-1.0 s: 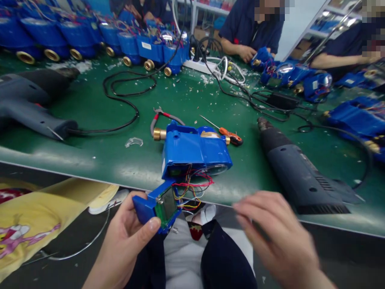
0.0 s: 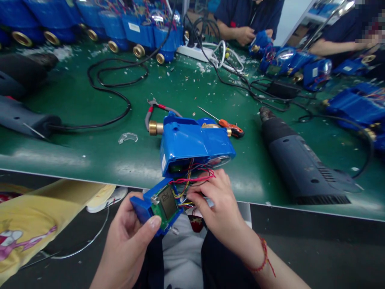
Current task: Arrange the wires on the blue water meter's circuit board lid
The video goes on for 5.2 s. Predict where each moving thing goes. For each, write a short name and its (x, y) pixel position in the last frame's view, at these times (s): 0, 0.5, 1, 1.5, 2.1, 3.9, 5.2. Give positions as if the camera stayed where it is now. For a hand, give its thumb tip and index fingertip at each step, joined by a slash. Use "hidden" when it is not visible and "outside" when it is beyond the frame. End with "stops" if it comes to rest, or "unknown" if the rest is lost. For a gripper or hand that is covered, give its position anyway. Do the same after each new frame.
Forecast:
blue lid with circuit board: (159, 206) (167, 206) (168, 206) (164, 206) (159, 205) (174, 207) (202, 202)
bunch of coloured wires: (188, 189) (192, 191) (191, 189) (192, 192) (188, 190) (188, 189) (194, 181)
left hand: (162, 211)/(152, 199) (165, 206)/(161, 195) (165, 206)/(164, 193) (164, 206)/(158, 194) (158, 205)/(153, 197) (159, 210)/(129, 195) (184, 186)/(187, 191)
right hand: (191, 193)/(190, 199) (201, 189)/(198, 193) (194, 201)/(192, 206) (205, 195)/(204, 203) (211, 186)/(212, 197) (199, 186)/(197, 194) (218, 179)/(219, 188)

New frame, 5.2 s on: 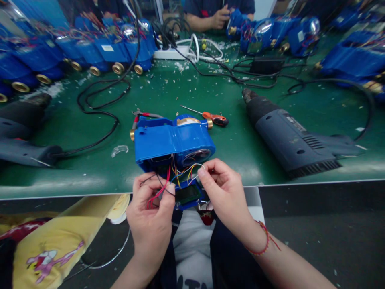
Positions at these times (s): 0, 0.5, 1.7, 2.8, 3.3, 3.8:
blue lid with circuit board: (186, 195) (178, 202) (195, 196) (192, 198) (193, 197) (185, 196)
left hand: (169, 183)/(172, 187) (170, 183)/(168, 182) (190, 187)/(190, 194) (184, 189)/(187, 197) (185, 189)/(190, 183) (158, 225)/(150, 232)
right hand: (198, 170)/(201, 179) (186, 189)/(181, 189) (231, 156)/(230, 173) (217, 152)/(215, 167) (197, 181)/(195, 187) (194, 185)/(196, 191)

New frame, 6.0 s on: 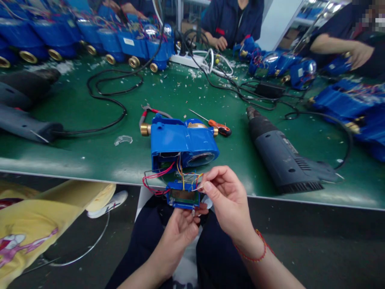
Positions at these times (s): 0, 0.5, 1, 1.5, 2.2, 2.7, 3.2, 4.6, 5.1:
blue lid with circuit board: (183, 197) (177, 194) (172, 202) (161, 200) (155, 199) (153, 198) (152, 198) hidden hidden
bunch of coloured wires: (183, 176) (181, 176) (182, 178) (186, 179) (180, 179) (178, 182) (179, 182) hidden hidden
left hand: (191, 210)/(190, 196) (174, 203)/(174, 193) (177, 210)/(161, 191) (163, 211)/(149, 197) (155, 206)/(145, 188) (151, 206)/(142, 192) (151, 204)/(144, 188) unknown
right hand: (205, 181)/(209, 180) (197, 194)/(195, 201) (197, 190)/(197, 201) (203, 178)/(201, 186) (193, 193)/(186, 195) (189, 193)/(188, 201) (189, 193)/(187, 198) unknown

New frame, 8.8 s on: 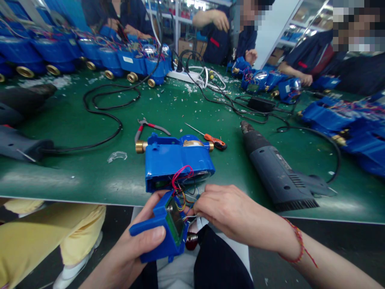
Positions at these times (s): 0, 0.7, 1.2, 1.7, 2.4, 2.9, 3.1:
blue lid with circuit board: (164, 228) (164, 229) (164, 230) (160, 229) (151, 234) stops
bunch of coloured wires: (184, 197) (183, 198) (182, 198) (184, 199) (181, 205) stops
left hand: (165, 221)/(169, 192) (165, 226)/(168, 193) (165, 224)/(167, 193) (160, 225)/(163, 195) (135, 227)/(142, 209) stops
right hand: (202, 212)/(199, 218) (200, 214)/(202, 219) (199, 215)/(203, 219) (202, 200)/(202, 208) (180, 220)/(173, 217) (195, 195)/(189, 208) (191, 204)/(187, 211)

